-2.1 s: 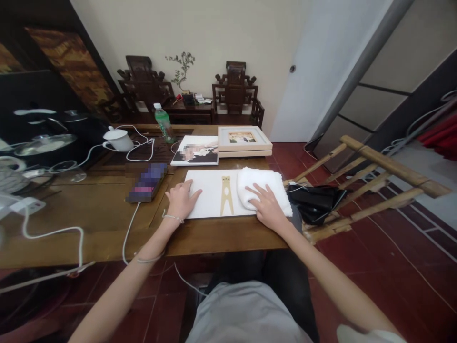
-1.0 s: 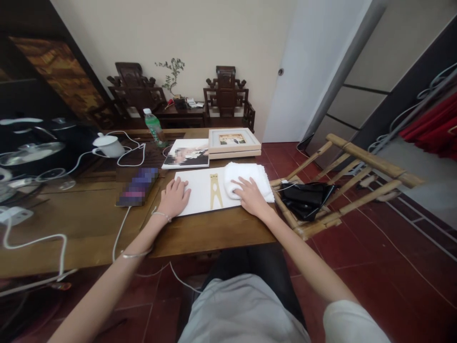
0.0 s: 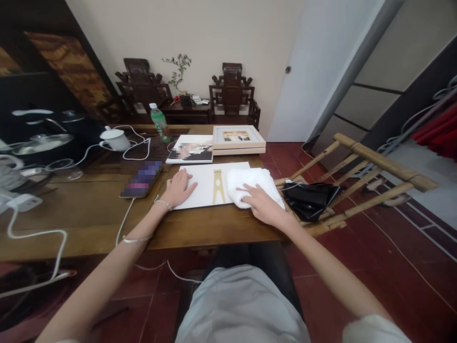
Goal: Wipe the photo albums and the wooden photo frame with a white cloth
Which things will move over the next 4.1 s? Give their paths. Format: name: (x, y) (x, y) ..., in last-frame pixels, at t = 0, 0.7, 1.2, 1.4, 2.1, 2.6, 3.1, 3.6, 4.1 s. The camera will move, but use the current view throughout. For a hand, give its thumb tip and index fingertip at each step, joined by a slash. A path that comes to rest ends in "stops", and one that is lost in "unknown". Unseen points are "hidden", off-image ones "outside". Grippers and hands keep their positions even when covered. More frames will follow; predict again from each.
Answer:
white folded cloth: (253, 188) (251, 181) (246, 173) (247, 174) (246, 169) (251, 188) (247, 175) (248, 181) (246, 168)
right hand: (257, 205)/(239, 205) (252, 197)/(237, 195) (245, 186)/(233, 181) (246, 188)/(233, 186) (246, 180)/(234, 177) (253, 207)/(239, 205) (246, 190)/(234, 186) (250, 195)/(237, 192) (247, 180)/(237, 178)

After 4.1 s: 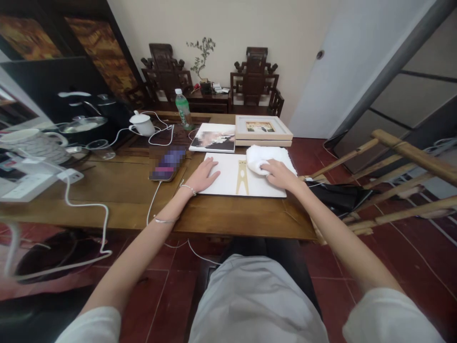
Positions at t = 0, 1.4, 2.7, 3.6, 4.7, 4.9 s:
white folded cloth: (270, 161) (275, 184) (265, 179) (249, 186) (242, 163) (240, 162)
right hand: (270, 174)/(258, 171) (277, 203)/(263, 201) (265, 198)/(248, 195) (246, 206)/(229, 203) (235, 178)/(223, 173) (232, 178)/(221, 173)

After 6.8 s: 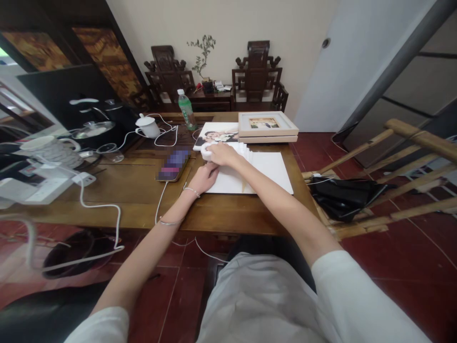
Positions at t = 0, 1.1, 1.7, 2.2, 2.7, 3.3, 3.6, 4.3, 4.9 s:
white folded cloth: (227, 152) (279, 177) (274, 153) (280, 185) (273, 150) (282, 191) (274, 164) (258, 190) (252, 166)
right hand: (213, 155)/(208, 155) (285, 192)/(271, 192) (274, 164)/(263, 163) (289, 208)/(272, 209) (274, 159)/(264, 160) (294, 212)/(277, 213) (276, 177)/(263, 175) (256, 212)/(238, 210) (247, 184)/(233, 179)

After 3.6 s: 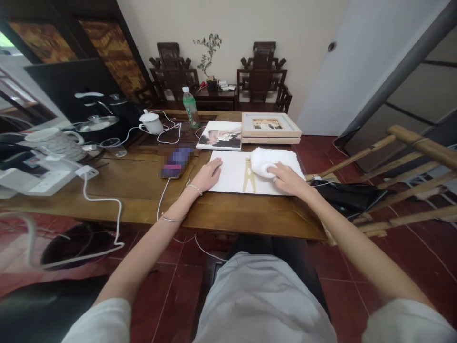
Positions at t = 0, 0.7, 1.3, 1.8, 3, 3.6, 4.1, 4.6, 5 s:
white folded cloth: (276, 165) (259, 190) (254, 166) (253, 175) (235, 166) (249, 158) (227, 150) (274, 152) (281, 176)
left hand: (221, 169)/(225, 163) (222, 171)/(226, 162) (221, 172)/(225, 162) (221, 173)/(225, 162) (211, 156)/(217, 152) (222, 167)/(225, 163) stops
right hand: (277, 177)/(265, 176) (257, 211)/(239, 209) (248, 183)/(234, 178) (251, 194)/(234, 190) (226, 183)/(216, 179) (242, 169)/(234, 169) (217, 151)/(211, 154) (269, 151)/(261, 153) (287, 188)/(277, 191)

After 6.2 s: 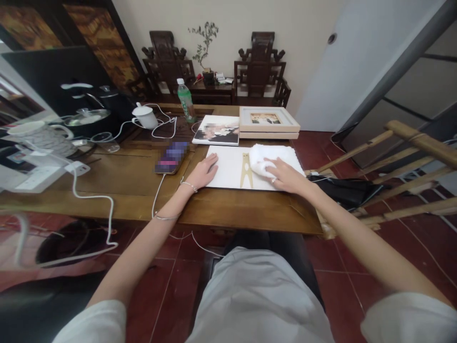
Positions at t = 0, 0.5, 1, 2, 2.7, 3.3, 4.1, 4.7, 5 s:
white folded cloth: (275, 163) (275, 160) (274, 164) (276, 172) (254, 181) (251, 153) (248, 158) (235, 172) (244, 149)
left hand: (218, 166)/(221, 158) (218, 166)/(221, 158) (218, 167)/(221, 158) (217, 167)/(221, 158) (217, 167)/(221, 158) (218, 166)/(222, 159) (219, 166)/(222, 159) (209, 151)/(216, 149) (218, 164)/(221, 158)
right hand: (273, 178)/(262, 174) (273, 177)/(261, 173) (274, 179)/(262, 175) (275, 185)/(266, 183) (248, 197)/(231, 192) (242, 165)/(230, 157) (238, 172)/(225, 164) (232, 187)/(220, 188) (233, 156)/(225, 153)

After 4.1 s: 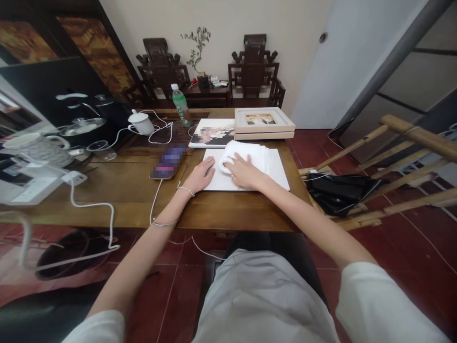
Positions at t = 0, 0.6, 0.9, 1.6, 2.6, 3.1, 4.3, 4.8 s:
white folded cloth: (245, 159) (232, 174) (241, 151) hidden (272, 147) (281, 178) (279, 186) (261, 153)
left hand: (216, 168)/(219, 161) (205, 154)/(212, 152) (215, 167)/(218, 160) stops
right hand: (236, 174)/(222, 166) (230, 189)/(217, 191) (230, 159)/(222, 155) unknown

